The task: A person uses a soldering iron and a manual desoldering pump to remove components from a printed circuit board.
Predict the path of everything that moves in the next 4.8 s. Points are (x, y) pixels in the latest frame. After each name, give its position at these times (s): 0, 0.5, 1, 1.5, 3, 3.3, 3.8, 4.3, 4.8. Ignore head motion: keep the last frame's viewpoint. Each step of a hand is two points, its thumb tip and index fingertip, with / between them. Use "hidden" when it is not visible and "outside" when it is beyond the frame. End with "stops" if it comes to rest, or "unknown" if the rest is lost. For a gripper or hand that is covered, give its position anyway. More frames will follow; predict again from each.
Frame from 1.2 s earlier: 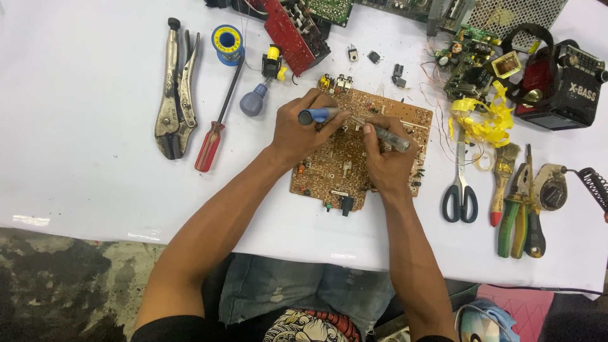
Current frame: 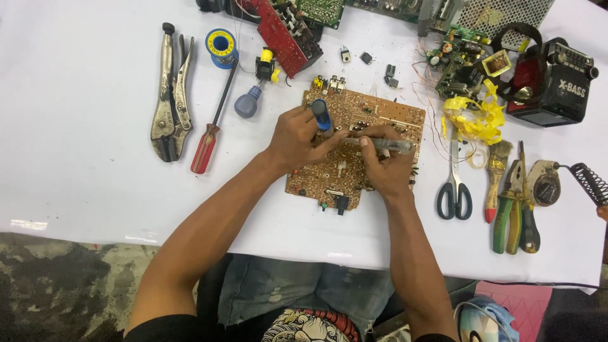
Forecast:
blue desoldering pump: (322, 116) (315, 127) (319, 124) (313, 125) (324, 139) (325, 138) (326, 147) stops
clear-handled pen-style soldering tool: (383, 143) (391, 145) (389, 146) (394, 144) (387, 150) (390, 150) (388, 151) (388, 152) (394, 150)
left hand: (347, 134)/(328, 132) (349, 136)/(329, 139) (351, 134)/(334, 134) (351, 138)/(334, 137) (353, 148)/(335, 148) stops
right hand: (364, 136)/(360, 133) (372, 137)/(369, 137) (370, 140)/(368, 139) (374, 138)/(373, 138) (366, 142)/(365, 144) (370, 143)/(367, 144) (366, 144)/(365, 146) (365, 145)/(364, 149) (374, 143)/(372, 146)

